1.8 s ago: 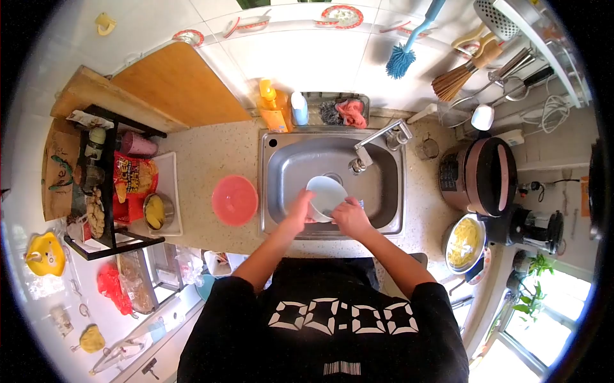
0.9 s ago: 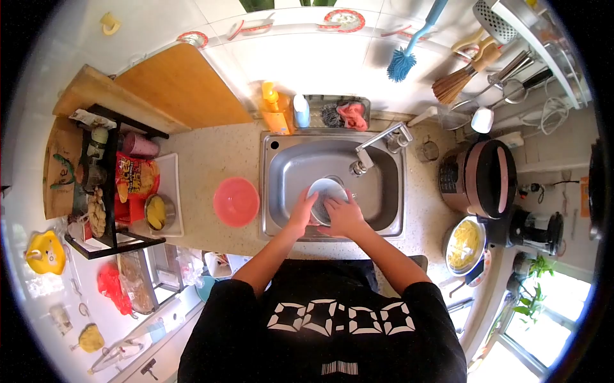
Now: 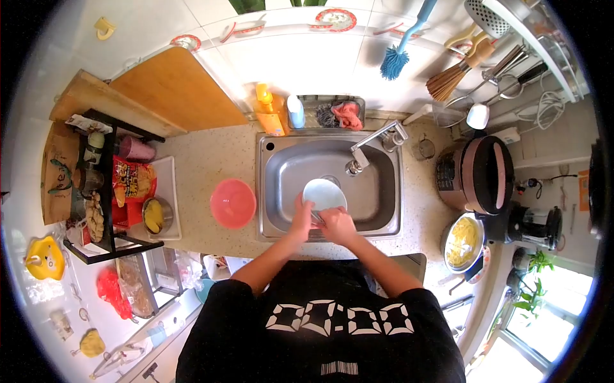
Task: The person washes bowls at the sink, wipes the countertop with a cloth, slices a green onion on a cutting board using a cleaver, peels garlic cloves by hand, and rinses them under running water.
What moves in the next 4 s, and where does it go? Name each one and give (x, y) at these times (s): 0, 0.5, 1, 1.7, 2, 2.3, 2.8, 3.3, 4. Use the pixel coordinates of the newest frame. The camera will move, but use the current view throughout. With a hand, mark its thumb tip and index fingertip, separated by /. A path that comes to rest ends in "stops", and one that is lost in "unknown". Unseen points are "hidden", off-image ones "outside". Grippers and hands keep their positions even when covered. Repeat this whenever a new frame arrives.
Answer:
gray scouring pad: (318, 216) (315, 216) (334, 205) (355, 193) (355, 186) (350, 183) (342, 194) (354, 190) (321, 193)
left hand: (311, 200)/(307, 195) (309, 200)/(304, 192) (300, 188)/(306, 196) (312, 190)/(323, 191) (311, 184)/(322, 184) (320, 183)/(330, 183) (314, 185)/(331, 182) (307, 190)/(320, 184) (305, 192)/(322, 189)
right hand: (321, 225)/(323, 221) (317, 225)/(318, 218) (329, 215)/(329, 209) (355, 195)/(357, 197) (351, 197)/(352, 195) (350, 191)/(349, 183) (343, 213)/(344, 196) (353, 200)/(357, 188) (326, 212)/(324, 197)

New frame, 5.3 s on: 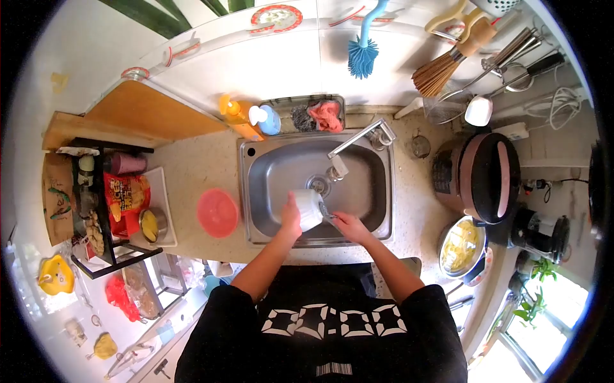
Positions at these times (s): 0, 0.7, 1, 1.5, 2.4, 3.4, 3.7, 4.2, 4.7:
white ceramic bowl: (307, 209) (325, 189) (327, 181) (320, 190) (323, 182) (288, 196) (284, 199) (279, 206) (243, 203)
gray scouring pad: (325, 212) (353, 189) stops
left hand: (290, 190)/(307, 195) (304, 177)/(318, 176) (308, 171)/(322, 167) (296, 175)/(309, 176) (312, 188)/(317, 183) (278, 201)/(277, 196) (274, 204)/(274, 198) (277, 225)/(260, 200) (234, 218)/(240, 216)
right hand: (335, 219)/(331, 213) (353, 150)/(365, 131) (345, 179)/(347, 164) (329, 181)/(329, 176) (326, 211)/(326, 203) (332, 210)/(329, 199) (286, 226)/(285, 211) (305, 199)/(296, 193) (249, 231)/(246, 227)

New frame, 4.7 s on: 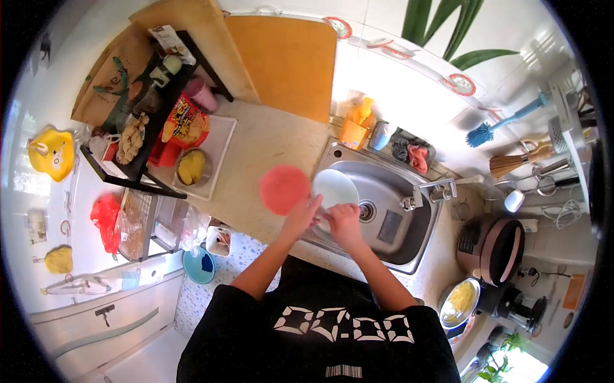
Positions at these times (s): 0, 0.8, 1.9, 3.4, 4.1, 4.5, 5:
white ceramic bowl: (335, 191) (286, 188) (287, 191) (254, 130) stops
pink plastic bowl: (285, 190) (285, 190) (287, 194) (256, 133) stops
pink cleaning cloth: (417, 157) (417, 157) (417, 157) (417, 157) (430, 152) (326, 204) (287, 156)
left hand: (318, 201)/(317, 203) (271, 199)/(273, 199) (267, 191)/(260, 202) (278, 165)/(283, 165) (335, 226)/(340, 220) (324, 202)/(330, 195) (292, 173)/(294, 150)
right hand: (329, 218)/(329, 213) (300, 221)/(299, 196) (303, 226)/(298, 206) (412, 209)/(421, 194) (429, 175)/(433, 163) (319, 237)/(319, 218) (336, 238)/(348, 230)

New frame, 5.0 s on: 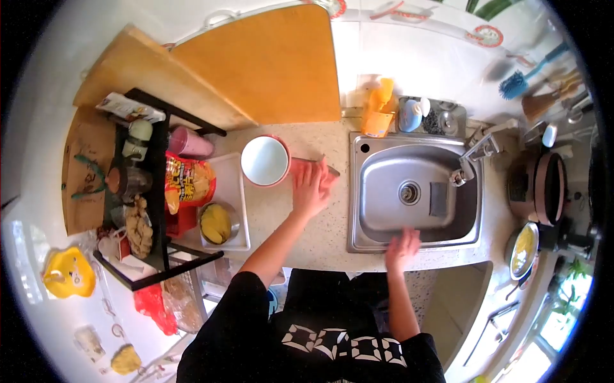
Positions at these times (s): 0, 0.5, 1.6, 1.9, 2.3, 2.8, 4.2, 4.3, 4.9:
pink cleaning cloth: (313, 173) (324, 132) (296, 199) (279, 247) (334, 252) (389, 257) (494, 252) (494, 264) (479, 321)
left hand: (326, 190)/(318, 165) (342, 140)/(335, 124) (311, 214)/(305, 194) (291, 263)/(290, 245) (340, 271)/(348, 256) (397, 280)/(402, 263) (490, 273)/(500, 263) (491, 282)/(501, 273) (472, 338)/(480, 333)
right hand: (396, 239)/(406, 227) (421, 240)/(436, 235) (420, 240)/(433, 234) (420, 239)/(433, 235) (420, 242)/(435, 237) (400, 286)/(405, 273) (494, 275)/(505, 268) (494, 285)/(503, 278) (472, 341)/(483, 336)

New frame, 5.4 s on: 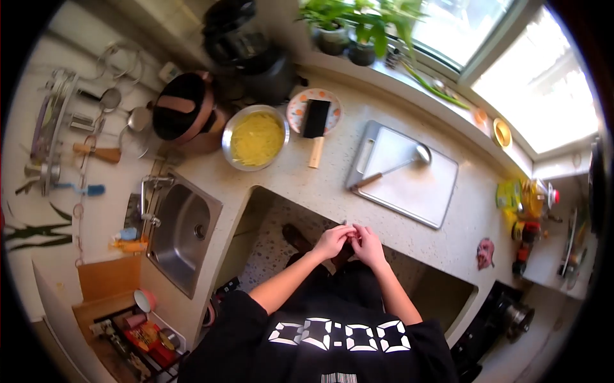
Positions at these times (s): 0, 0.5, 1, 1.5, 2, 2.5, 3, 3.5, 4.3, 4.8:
pink cleaning cloth: (351, 233) (250, 226) (196, 225) (136, 189) (145, 189) stops
steel ladle with wooden handle: (393, 169) (393, 169) (393, 169) (393, 169) (393, 169) (393, 169) (393, 169) (393, 169) (393, 167) (436, 196)
left hand: (346, 234)/(353, 227) (228, 232)/(227, 218) (179, 235)/(176, 228) (120, 198)/(118, 193) (136, 195)/(131, 187) (161, 211)/(155, 204) (248, 218)/(253, 209) (344, 208)/(352, 189) (434, 118)/(437, 99) (433, 102)/(434, 91)
right hand: (353, 238)/(355, 226) (242, 230)/(242, 222) (184, 218)/(184, 214) (132, 184)/(129, 182) (149, 200)/(138, 194) (228, 200)/(229, 195) (330, 209)/(330, 211) (403, 237)/(413, 228) (390, 187)/(392, 172) (431, 203)/(436, 199)

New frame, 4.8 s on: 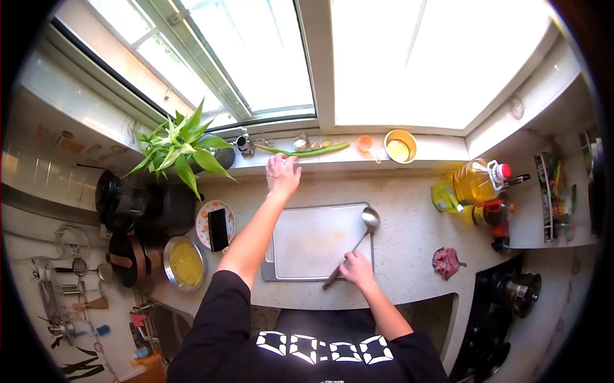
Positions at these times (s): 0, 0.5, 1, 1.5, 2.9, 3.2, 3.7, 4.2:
steel ladle with wooden handle: (354, 247) (379, 253) (387, 253) stops
green onion stalk: (303, 153) (305, 152) (303, 163) (297, 251) (218, 291) (256, 278) (288, 272) (288, 271)
cleaver with wooden handle: (219, 233) (219, 233) (219, 233) (219, 233) (235, 239) (318, 247) (349, 257) (333, 260)
left hand: (299, 170)/(294, 157) (303, 160)/(301, 153) (298, 170)/(297, 165) (285, 264)/(288, 262) (208, 298)/(215, 295) (247, 288)/(250, 277) (299, 272)/(308, 258) (301, 267)/(310, 250)
right hand: (343, 264)/(347, 258) (375, 265)/(374, 264) (383, 267)/(384, 263) (335, 261)/(333, 252) (239, 270)/(243, 264) (326, 276)/(324, 276) (358, 281)/(363, 279) (344, 284)/(352, 281)

